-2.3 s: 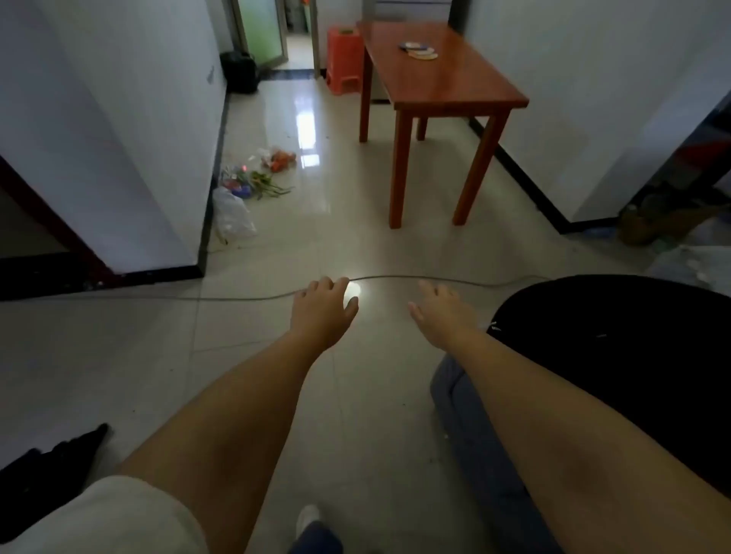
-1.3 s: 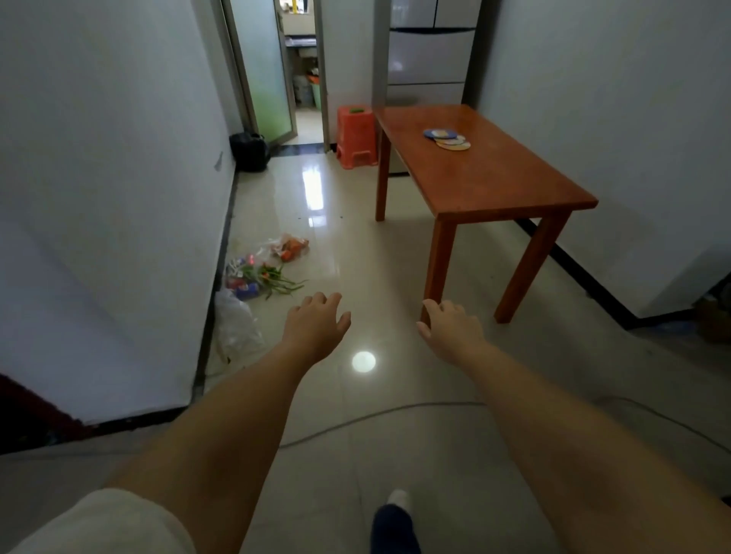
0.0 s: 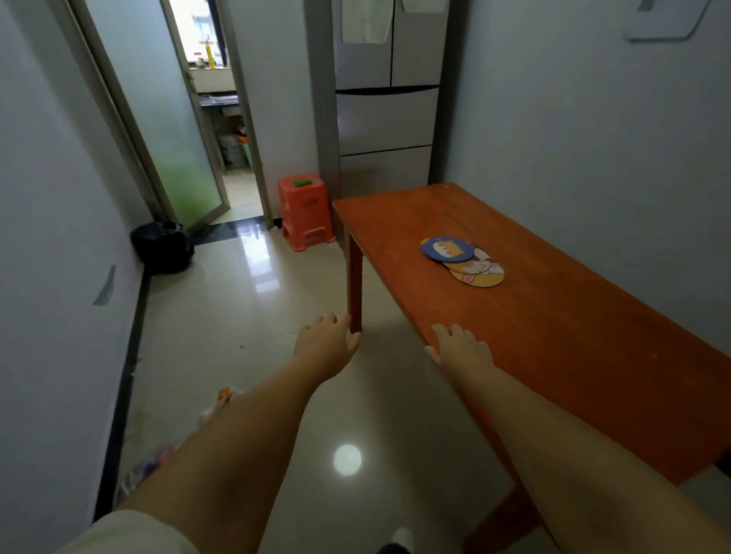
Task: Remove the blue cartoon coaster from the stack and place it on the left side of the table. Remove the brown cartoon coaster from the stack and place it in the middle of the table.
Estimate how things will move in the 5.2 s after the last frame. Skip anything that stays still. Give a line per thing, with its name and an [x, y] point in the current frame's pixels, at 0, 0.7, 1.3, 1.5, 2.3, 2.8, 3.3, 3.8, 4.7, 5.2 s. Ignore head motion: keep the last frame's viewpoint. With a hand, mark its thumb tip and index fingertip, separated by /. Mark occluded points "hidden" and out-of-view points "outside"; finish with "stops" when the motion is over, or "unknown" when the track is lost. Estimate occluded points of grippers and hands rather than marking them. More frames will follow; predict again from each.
blue dog coaster: [447, 249] [447, 249] [447, 249] [447, 249] [444, 245] [399, 217] [381, 223] stops
left hand: [358, 333]/[348, 318] [393, 229]/[389, 224] [438, 235]/[440, 234] [436, 236]/[435, 238] [435, 241]/[430, 231] [395, 213]/[392, 203] [379, 219]/[375, 210] [380, 219]/[377, 218] [449, 237]/[445, 232] [450, 251]/[444, 248]
right hand: [426, 345]/[434, 330] [439, 247]/[449, 241] [469, 252]/[485, 254] [464, 256]/[478, 263] [469, 256]/[470, 248] [419, 228]/[417, 223] [400, 233]/[397, 228] [398, 234]/[408, 237] [482, 267]/[490, 272] [483, 276]/[481, 283]

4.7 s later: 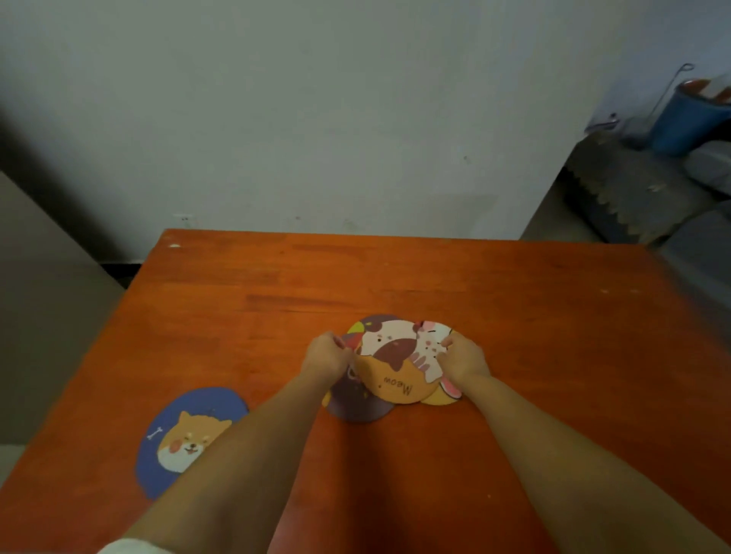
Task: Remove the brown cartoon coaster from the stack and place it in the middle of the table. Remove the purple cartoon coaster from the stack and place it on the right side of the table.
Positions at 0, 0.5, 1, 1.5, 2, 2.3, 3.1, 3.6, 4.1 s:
brown Meow cat coaster: [400, 361] [401, 362] [481, 364] [616, 450] [609, 454] stops
purple pink-bear coaster: [356, 393] [356, 393] [356, 393] [356, 393] [356, 393] [356, 393] [359, 376] [393, 360] [668, 429]
left hand: [348, 349]/[344, 351] [359, 358]/[362, 370] [430, 357]/[435, 358] [563, 435]/[563, 440] [563, 439]/[545, 430] [506, 418]/[491, 417] [311, 365]/[306, 366] [353, 341]/[349, 342] [623, 387]/[634, 397]
right hand: [444, 352]/[443, 341] [434, 350]/[434, 358] [519, 351]/[520, 352] [645, 426]/[661, 437] [645, 440]/[652, 438] [605, 403]/[612, 396] [401, 357]/[412, 371] [435, 351]/[443, 356] [724, 424]/outside

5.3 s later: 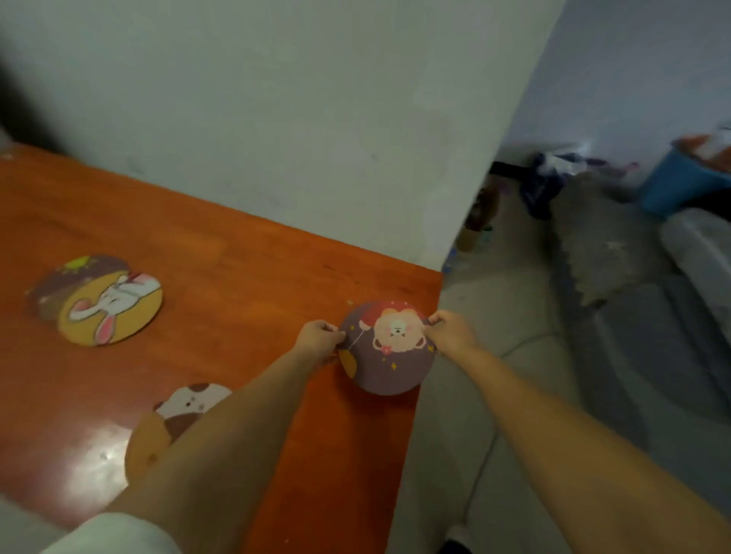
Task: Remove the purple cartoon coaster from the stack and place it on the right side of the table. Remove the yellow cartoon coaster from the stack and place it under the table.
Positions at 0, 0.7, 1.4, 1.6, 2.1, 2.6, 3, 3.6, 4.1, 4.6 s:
purple pink-bear coaster: [386, 347] [370, 379] [365, 374] stops
yellow rabbit coaster: [110, 307] [110, 307] [110, 307] [110, 307] [110, 307] [110, 307] [110, 307] [110, 307] [110, 307] [129, 298]
left hand: [344, 335]/[337, 339] [331, 404]/[333, 409] [313, 336]/[309, 351] [327, 281]/[328, 292] [385, 188]/[389, 188] [348, 167]/[352, 167] [293, 136]/[296, 133] [206, 207]/[212, 206] [149, 297]/[152, 301] [154, 320]/[155, 326]
right hand: [424, 328]/[427, 331] [376, 337]/[380, 337] [367, 280]/[368, 274] [382, 244]/[381, 241] [413, 166]/[409, 167] [371, 142]/[367, 143] [311, 114]/[309, 117] [190, 162]/[183, 169] [108, 242]/[104, 248] [96, 281]/[101, 281]

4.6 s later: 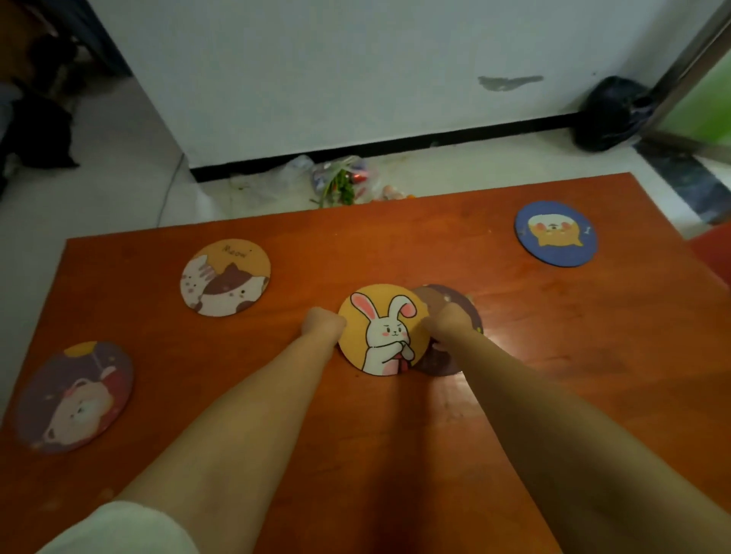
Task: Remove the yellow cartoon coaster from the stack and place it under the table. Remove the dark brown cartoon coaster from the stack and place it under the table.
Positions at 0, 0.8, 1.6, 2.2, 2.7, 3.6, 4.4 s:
yellow rabbit coaster: [384, 329] [268, 451] [217, 492] [226, 490] stops
dark brown bear coaster: [445, 328] [445, 328] [445, 328] [445, 328] [437, 328] [558, 379] [635, 405]
left hand: [336, 324]/[339, 325] [215, 443]/[216, 433] [171, 467]/[161, 465] [341, 352]/[332, 343] [388, 321]/[394, 331] [502, 365]/[513, 370] [570, 393]/[576, 398]
right hand: [426, 322]/[423, 325] [320, 425]/[328, 437] [281, 457]/[295, 473] [459, 367]/[460, 363] [477, 311]/[485, 317] [585, 349]/[595, 352] [666, 373]/[666, 370]

